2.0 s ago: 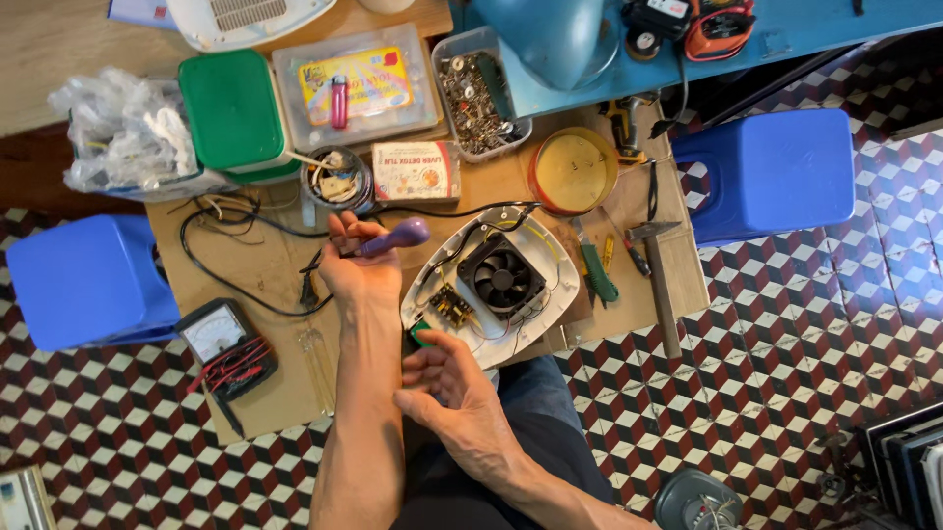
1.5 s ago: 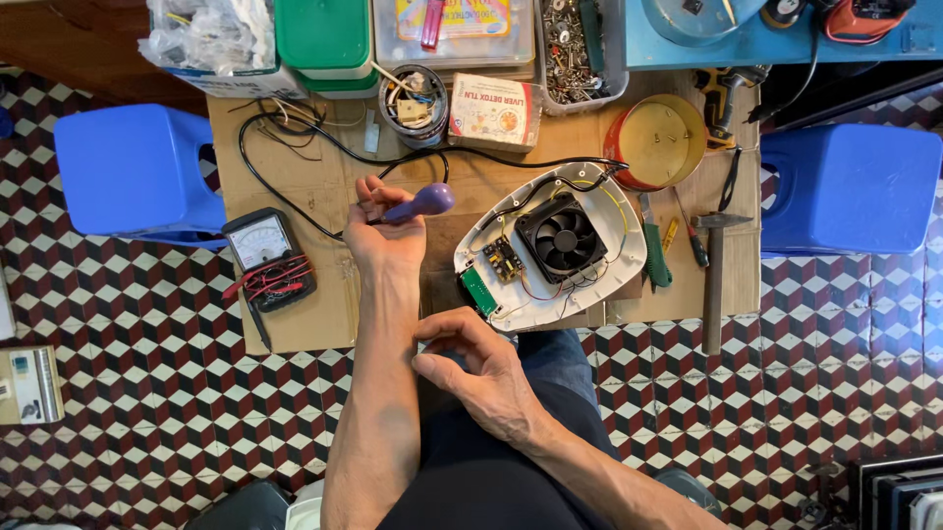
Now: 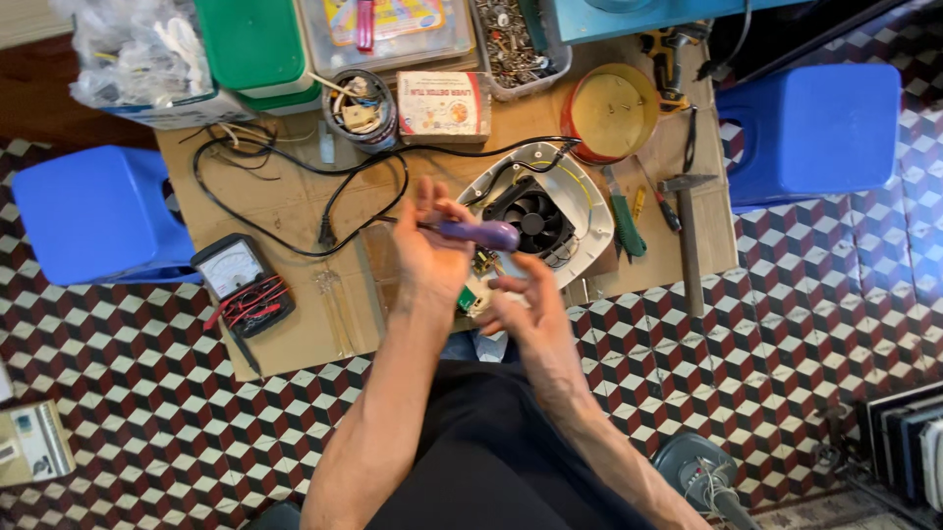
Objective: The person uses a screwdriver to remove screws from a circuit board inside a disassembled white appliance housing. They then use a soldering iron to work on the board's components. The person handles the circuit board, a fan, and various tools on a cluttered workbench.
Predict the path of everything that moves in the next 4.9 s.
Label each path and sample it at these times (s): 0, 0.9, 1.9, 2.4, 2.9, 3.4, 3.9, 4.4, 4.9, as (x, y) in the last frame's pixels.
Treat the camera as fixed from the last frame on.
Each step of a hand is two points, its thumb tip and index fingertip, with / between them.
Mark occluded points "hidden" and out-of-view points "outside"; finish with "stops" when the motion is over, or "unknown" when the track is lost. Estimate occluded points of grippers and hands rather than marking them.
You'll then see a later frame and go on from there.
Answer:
purple-handled screwdriver: (466, 231) (511, 243) (512, 235) (669, 265) (680, 283) (671, 284) (660, 289) (683, 251) (670, 212)
left hand: (405, 201)/(425, 185) (461, 278)/(450, 255) (470, 268)/(440, 225) (493, 273)/(459, 232) (495, 271)/(464, 235) (498, 266)/(464, 232) (509, 258)/(464, 224) (505, 273)/(479, 227) (503, 278)/(482, 225)
right hand: (497, 300)/(511, 260) (517, 245)/(533, 222) (521, 240)/(539, 215) (724, 273)/(732, 276) (730, 299)/(725, 302) (720, 300)/(718, 301) (709, 300)/(707, 298) (725, 275)/(718, 274) (698, 230)/(680, 227)

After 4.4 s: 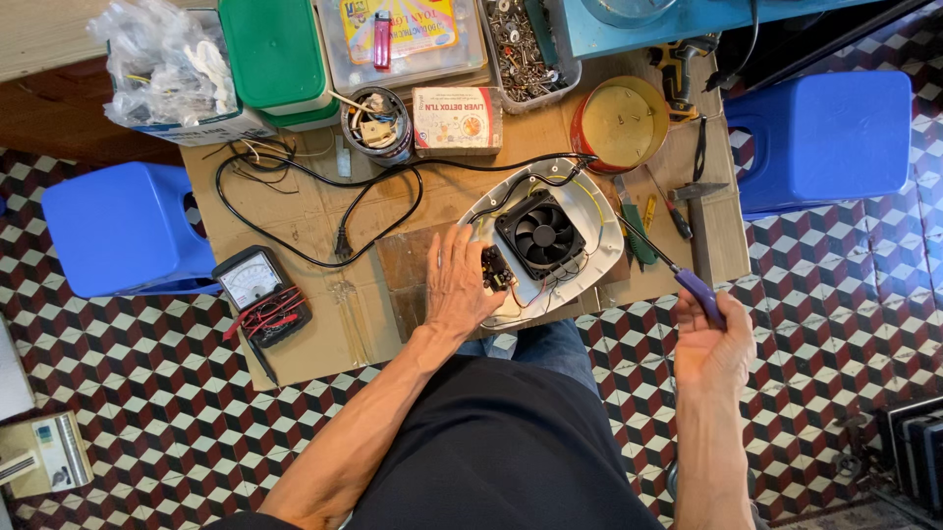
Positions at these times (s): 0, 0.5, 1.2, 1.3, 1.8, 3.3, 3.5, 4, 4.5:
purple-handled screwdriver: (684, 275) (672, 232) (625, 220) stops
small circuit board with components: (495, 268) (494, 270) (502, 272) (502, 269) (496, 270) (499, 288) (489, 294) (477, 282) (474, 281)
left hand: (507, 291)/(482, 246) (504, 297)/(484, 245) (505, 298)/(494, 243) (504, 295)/(494, 238) (474, 261)/(483, 256) (490, 265)/(493, 276) (480, 270)/(485, 280) (474, 274)/(475, 255) (470, 273)/(471, 255)
right hand: (726, 297)/(719, 296) (701, 248)/(683, 245) (502, 248)/(498, 237) (505, 243)/(495, 236) (508, 247)/(500, 239) (490, 248)/(482, 264) (483, 250)/(472, 264) (618, 150)/(613, 147) (659, 217)/(659, 208)

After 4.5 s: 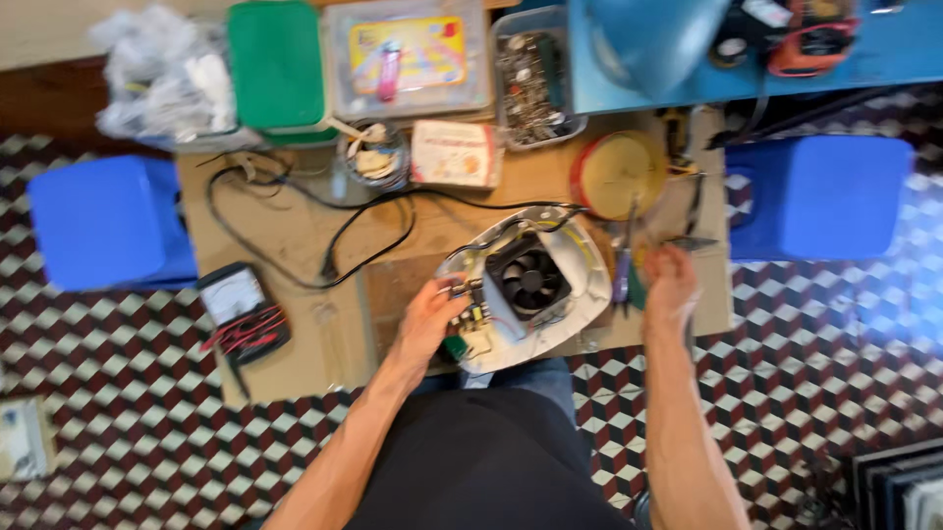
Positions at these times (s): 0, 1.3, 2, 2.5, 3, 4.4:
purple-handled screwdriver: (625, 259) (569, 327) (576, 314) (571, 315) (570, 320) (581, 318)
small circuit board with components: (469, 305) (484, 287) stops
left hand: (465, 298)/(468, 277) (492, 292)/(487, 277) (490, 292)/(479, 273) stops
right hand: (664, 252)/(665, 243) (586, 340)/(578, 315) (593, 324)/(583, 304) (588, 324)/(577, 308) (592, 318)/(575, 318) (572, 300)/(586, 325)

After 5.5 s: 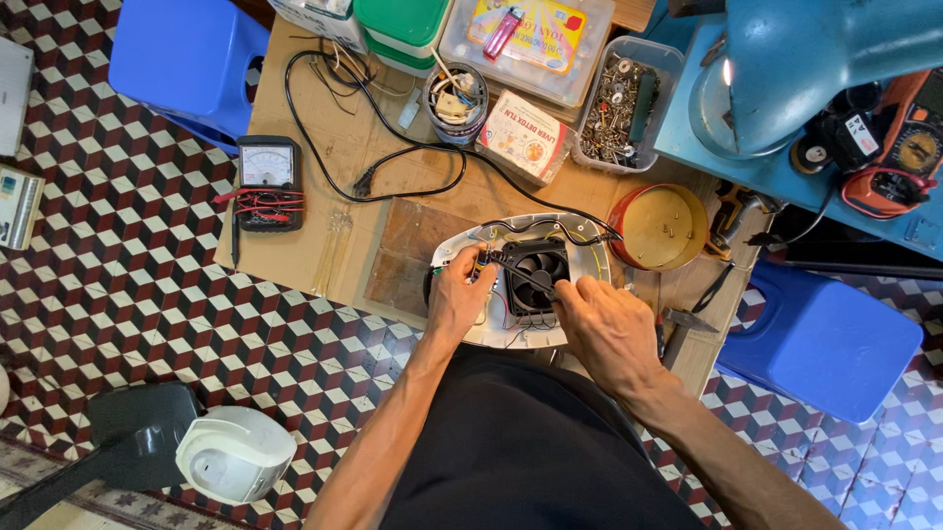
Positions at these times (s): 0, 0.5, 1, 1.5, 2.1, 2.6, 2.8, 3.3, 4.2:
purple-handled screwdriver: (545, 289) (567, 279) (542, 314) (549, 322) (544, 323) (538, 328) (519, 309) (522, 281) (552, 285)
small circuit board with components: (486, 264) (487, 286) (485, 288) (478, 279) (471, 270) (471, 268) (471, 269) (472, 277) (479, 283)
left hand: (497, 266)/(489, 246) (469, 267)/(493, 260) (471, 267)/(493, 254) (468, 270)/(483, 253) (455, 252)/(482, 248) (462, 255)/(481, 246) (464, 256)/(480, 245) stops
right hand: (560, 308)/(569, 293) (570, 297)/(575, 294) (545, 323)/(550, 314) (552, 314)/(535, 333) (555, 309)/(525, 328) (539, 313)/(516, 329) (522, 327)/(527, 313) (528, 293)/(541, 291) (525, 282)/(536, 273)

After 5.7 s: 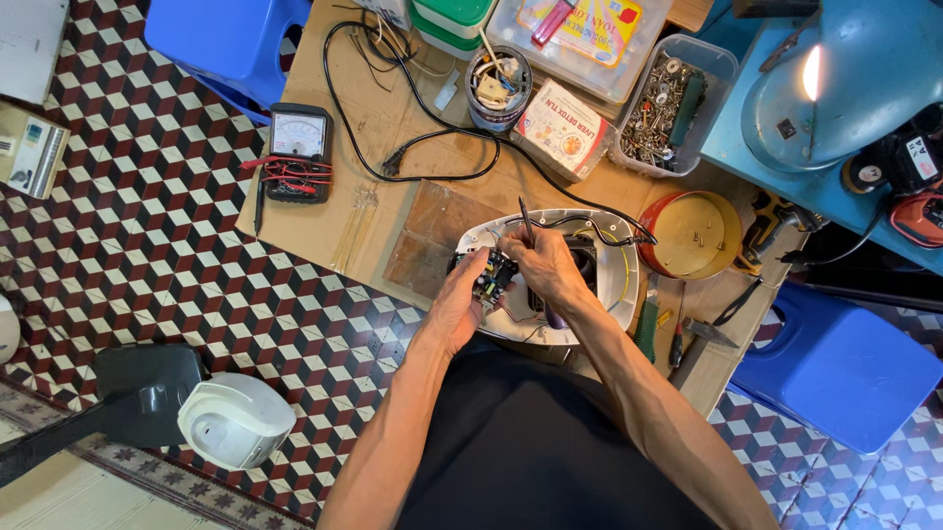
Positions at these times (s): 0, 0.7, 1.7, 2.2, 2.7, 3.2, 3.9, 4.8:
purple-handled screwdriver: (538, 268) (561, 301) (567, 309) (561, 293) (563, 277) (563, 242) (537, 233) (609, 334)
small circuit board with components: (494, 277) (494, 265) (497, 256) (495, 255) (502, 262) (504, 276) (513, 269) (551, 300)
left hand: (483, 252)/(497, 252) (479, 242)/(498, 245) (485, 235)/(501, 235) (488, 240)/(498, 237) (502, 251)/(509, 243) (489, 255)/(513, 257) (510, 297)/(506, 267) (565, 318)/(555, 257)
right hand: (502, 241)/(509, 256) (563, 324)/(557, 305) (577, 306)/(555, 292) (553, 307)/(566, 284) (556, 276)/(566, 282) (533, 242)/(539, 261) (522, 240)/(531, 228) (582, 299)/(570, 303)

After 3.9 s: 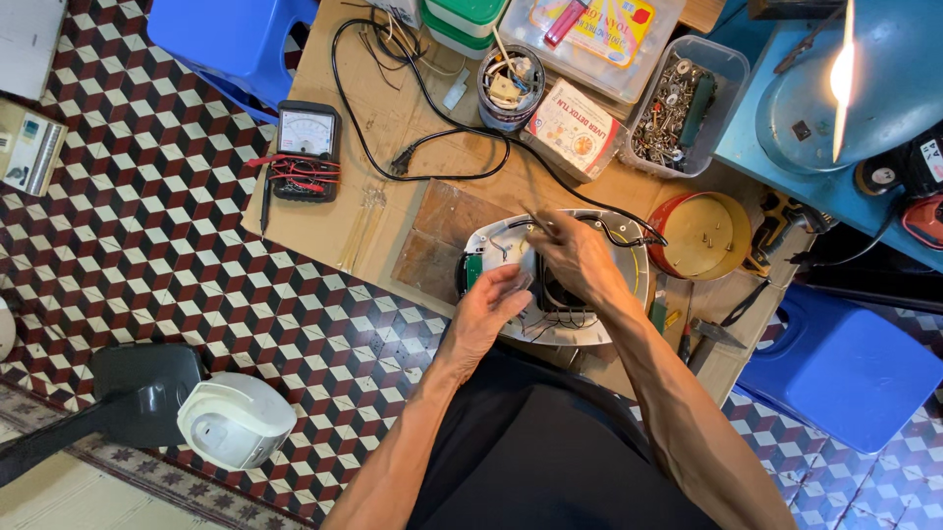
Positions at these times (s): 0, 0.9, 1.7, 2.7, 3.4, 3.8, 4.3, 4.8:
purple-handled screwdriver: (548, 233) (621, 333) (616, 332) stops
small circuit board with components: (525, 269) (564, 299) stops
left hand: (523, 297)/(517, 267) (578, 318)/(568, 256) (574, 319)/(554, 250) (573, 318)/(560, 251) (573, 317)/(560, 252) stops
right hand: (533, 240)/(541, 228) (594, 299)/(581, 302) (591, 297)/(577, 294) stops

